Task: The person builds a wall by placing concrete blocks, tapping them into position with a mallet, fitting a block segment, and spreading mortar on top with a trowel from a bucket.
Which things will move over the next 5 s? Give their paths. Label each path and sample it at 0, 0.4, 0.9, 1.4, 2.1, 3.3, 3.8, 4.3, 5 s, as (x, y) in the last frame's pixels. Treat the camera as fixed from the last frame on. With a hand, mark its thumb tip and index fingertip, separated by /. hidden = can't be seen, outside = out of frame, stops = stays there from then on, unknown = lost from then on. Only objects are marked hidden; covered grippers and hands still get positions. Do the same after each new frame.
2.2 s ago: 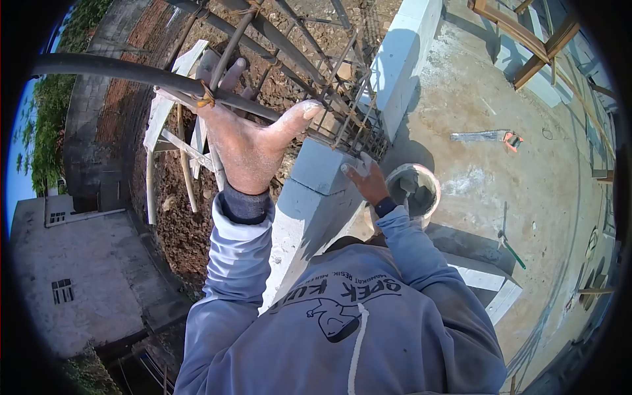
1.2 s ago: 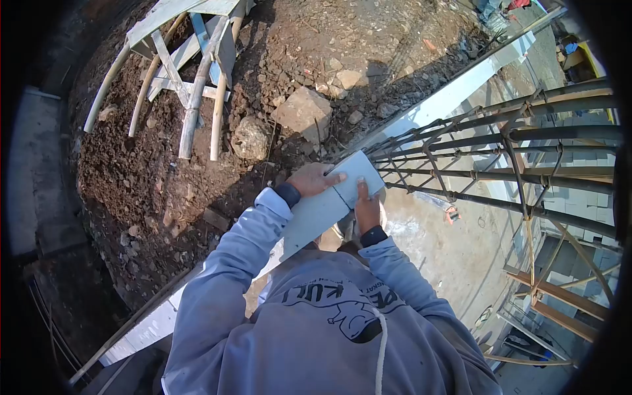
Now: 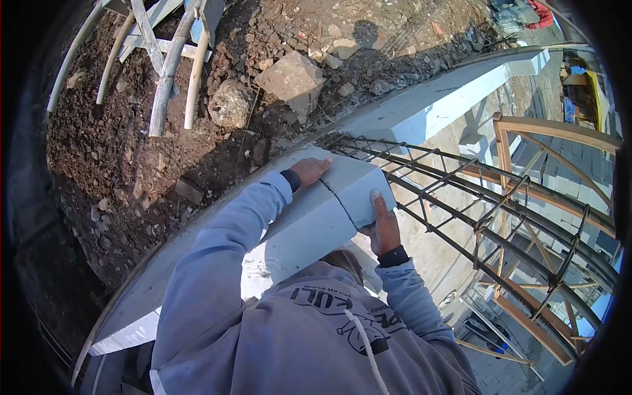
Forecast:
left hand: (331, 159)/(322, 170) (333, 169)/(327, 172) (334, 172)/(329, 170) (335, 171)/(328, 171) (333, 171)/(327, 171) (333, 172)/(329, 170) (331, 174)/(328, 168) (331, 175)/(328, 168) (338, 167)/(329, 163)

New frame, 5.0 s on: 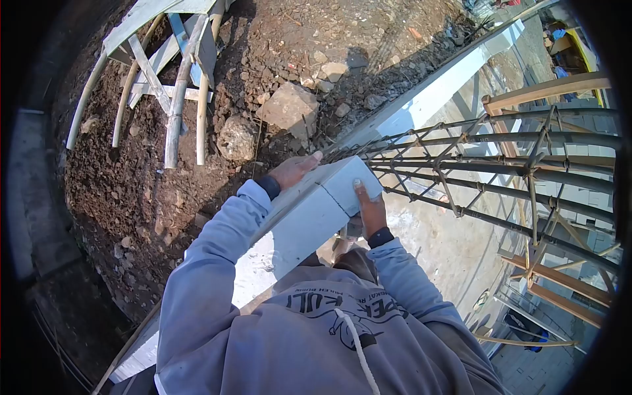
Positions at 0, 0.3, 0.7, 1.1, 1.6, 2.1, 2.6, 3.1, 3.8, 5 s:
left hand: (322, 163)/(319, 165) (342, 192)/(338, 169) (340, 190)/(341, 171) (341, 191)/(340, 169) (338, 192)/(339, 170) (336, 192)/(339, 169) (336, 192)/(341, 167) (327, 166)/(330, 169) (317, 168)/(317, 176) (322, 177)/(317, 180)

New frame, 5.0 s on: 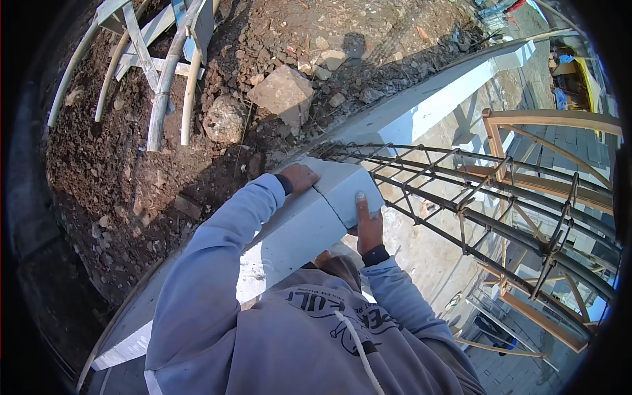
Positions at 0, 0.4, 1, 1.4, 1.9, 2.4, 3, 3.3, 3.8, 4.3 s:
left hand: (318, 178)/(311, 179) (318, 178)/(312, 179) (316, 178)/(313, 180) (327, 169)/(310, 177) (326, 170)/(311, 177) (327, 171)/(313, 178) (326, 171)/(311, 178) (327, 172)/(311, 177) (310, 164)/(292, 169) (345, 185)/(334, 178)

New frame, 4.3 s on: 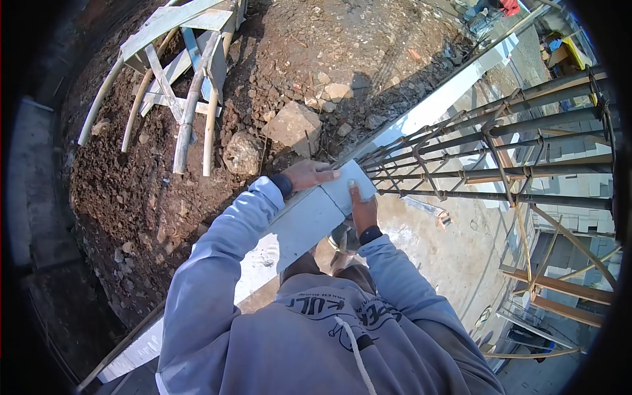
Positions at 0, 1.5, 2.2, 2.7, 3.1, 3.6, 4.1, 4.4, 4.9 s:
left hand: (336, 173)/(331, 175) (338, 232)/(338, 201) (317, 256)/(307, 235) (356, 267)/(348, 257) (361, 253)/(358, 252) (347, 259)/(343, 252) (385, 293)/(381, 293) (393, 274)/(384, 270) (376, 292)/(371, 290)
right hand: (352, 186)/(358, 186) (394, 252)/(399, 256) (418, 261)/(425, 264) (420, 262)/(425, 264) (420, 276)/(423, 281) (434, 226)/(438, 224) (449, 209)/(451, 208) (447, 226)/(447, 222) (456, 234)/(456, 233)

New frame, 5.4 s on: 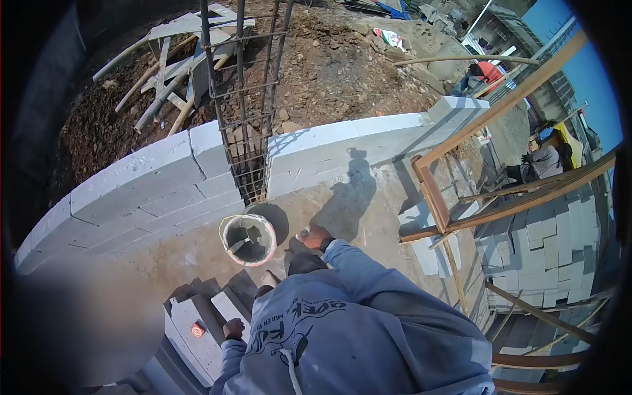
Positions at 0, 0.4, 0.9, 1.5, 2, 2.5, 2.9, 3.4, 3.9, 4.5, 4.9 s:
mortar bucket with yellow handle: (249, 240) (249, 240) (249, 240) (249, 240) (253, 238) (285, 219) (364, 201) (416, 162) (411, 145) (429, 143) (437, 142)
mortar-covered trowel: (240, 239) (240, 239) (240, 239) (240, 239) (240, 239) (272, 225) (339, 214) hidden hidden (407, 160) (419, 157)
left hand: (242, 326)/(240, 326) (221, 283)/(222, 285) (262, 274)/(255, 275) (214, 245)/(203, 244) (217, 240)/(217, 243) (277, 231)/(276, 235) (350, 203)/(350, 211) (425, 164)/(424, 172) (415, 145)/(416, 153) (393, 150)/(385, 143) (416, 143)/(407, 136)
right hand: (297, 235)/(308, 230) (340, 252)/(348, 257) (343, 249)/(348, 252) (351, 283)/(357, 286) (339, 275)/(346, 279) (342, 273)/(346, 278) (355, 233)/(358, 239) (410, 190)/(416, 187) (412, 165)/(400, 165) (435, 145)/(433, 149) (452, 152)/(457, 147)

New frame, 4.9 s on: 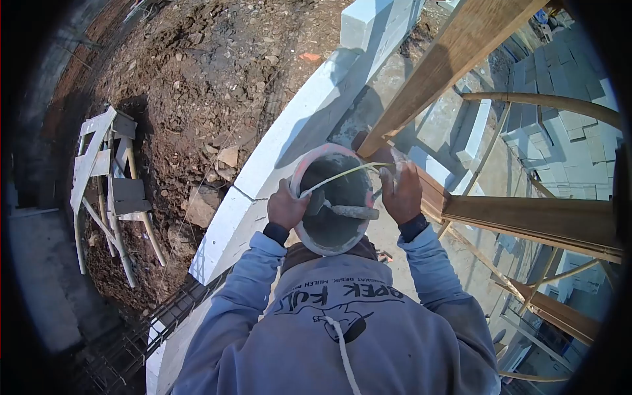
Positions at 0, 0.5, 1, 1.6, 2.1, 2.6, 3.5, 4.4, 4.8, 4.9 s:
mortar bucket with yellow handle: (332, 199) (329, 209) (296, 232) (266, 253) (260, 267) (261, 257) (258, 256) (259, 264) stops
mortar-covered trowel: (331, 206) (324, 221) (332, 192) (339, 120) (335, 104) (325, 110) (354, 93) (355, 89) (362, 79) (362, 78)
left hand: (309, 195)/(290, 191) (299, 215)/(284, 223) (282, 250)/(271, 255) (261, 279)/(248, 281) (265, 304)/(260, 307) (264, 299)/(262, 303) (263, 302)/(262, 304) (275, 303)/(279, 306) (272, 305)/(277, 310) (271, 305)/(275, 309)
right hand: (380, 180)/(392, 157) (344, 218)/(345, 214) (350, 224)/(359, 215) (329, 122)/(326, 130) (322, 105)/(318, 112) (314, 115)/(314, 121) (336, 103)/(341, 108) (362, 80)/(369, 77) (369, 71)/(374, 70) (368, 70)/(375, 68)

